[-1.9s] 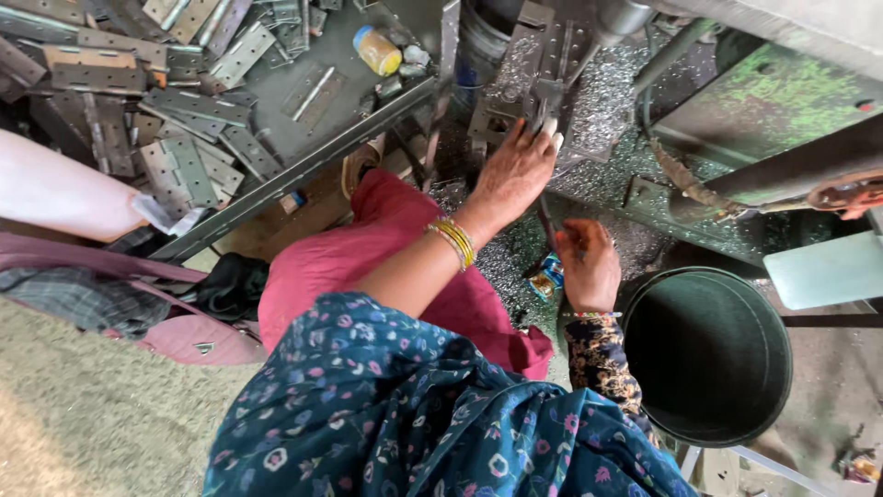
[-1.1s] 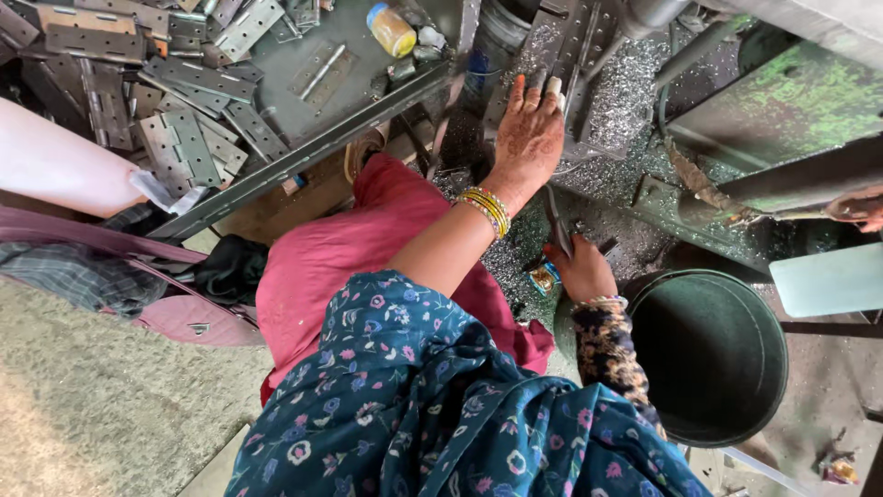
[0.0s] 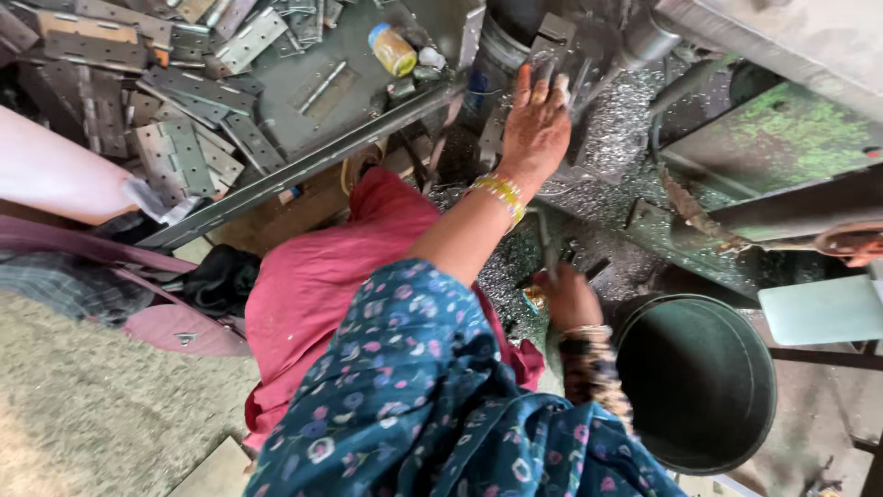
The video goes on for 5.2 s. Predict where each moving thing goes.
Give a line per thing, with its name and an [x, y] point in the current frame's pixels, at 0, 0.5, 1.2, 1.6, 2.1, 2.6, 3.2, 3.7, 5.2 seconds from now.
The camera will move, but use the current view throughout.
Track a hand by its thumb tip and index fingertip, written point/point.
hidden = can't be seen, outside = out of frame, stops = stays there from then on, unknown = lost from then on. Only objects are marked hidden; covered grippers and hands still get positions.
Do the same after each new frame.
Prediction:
steel hinge: [548, 69] [549, 69] [553, 96] [555, 111] [556, 90] [546, 84] [551, 59] hidden hidden
steel hinge: [323, 88] [323, 88] [323, 88] [323, 88] [323, 88] [323, 88] [323, 88] [323, 88] [542, 95]
left hand: [557, 116]/[558, 100] [553, 111]/[565, 84] [566, 140]/[557, 127] [561, 155]/[549, 143] [558, 133]/[552, 125] [555, 126]/[555, 107] [561, 113]/[555, 101] [421, 104]/[413, 85] [554, 142]/[547, 124]
right hand: [532, 277]/[550, 284] [547, 265]/[570, 256] [563, 243]/[575, 233] [547, 260]/[560, 250] [537, 273]/[549, 273] [533, 277]/[544, 276] [541, 278]/[557, 281] [556, 268]/[569, 260] [524, 276]/[535, 276]

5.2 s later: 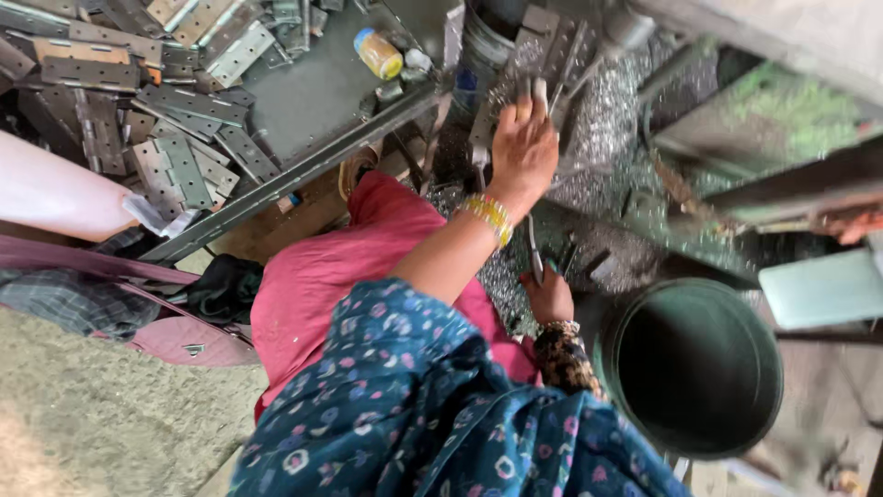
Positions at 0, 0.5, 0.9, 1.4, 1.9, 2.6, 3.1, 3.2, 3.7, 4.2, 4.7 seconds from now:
metal lever handle: [534, 253] [535, 252] [535, 253] [540, 244] [547, 236] [538, 244] [536, 252] [537, 249] [548, 236] stops
steel hinge: [530, 90] [532, 86] [532, 72] [536, 57] [536, 72] [536, 94] [532, 82] [532, 79] [535, 57] hidden hidden
steel hinge: [239, 55] [239, 55] [239, 55] [239, 55] [239, 55] [239, 55] [239, 55] [239, 55] [239, 55] [239, 55] [272, 52]
left hand: [545, 136]/[537, 119] [548, 127]/[541, 116] [548, 113]/[548, 89] [553, 97]/[551, 85] [563, 122]/[570, 100] [550, 138]/[542, 122] [546, 126]/[543, 108] [544, 120]/[540, 105] [548, 107]/[544, 93] [454, 110]/[438, 81] [267, 72]/[254, 46]
right hand: [524, 270]/[535, 270] [527, 271]/[539, 269] [527, 272]/[539, 271] [533, 270]/[552, 265] [562, 239]/[572, 229] [533, 262]/[549, 257] [530, 272]/[537, 270] [534, 271]/[543, 269] [539, 270]/[561, 270] [567, 262]/[582, 249] [587, 237]/[598, 230]

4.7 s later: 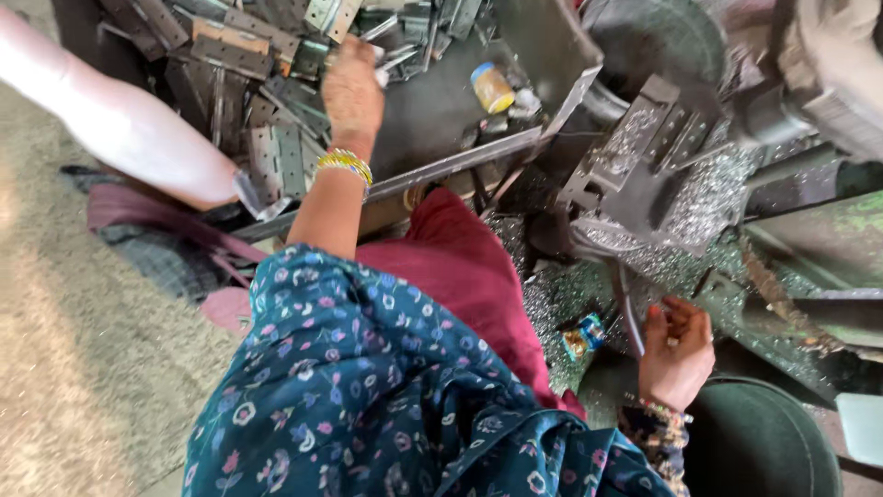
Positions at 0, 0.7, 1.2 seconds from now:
metal lever handle: [625, 304] [625, 304] [614, 288]
steel hinge: [386, 61] [608, 168] [630, 148]
left hand: [375, 77]/[371, 52] [611, 209]/[614, 182] [638, 200]/[629, 179]
right hand: [655, 308]/[669, 303] [637, 304]/[650, 297] [609, 315]/[620, 310]

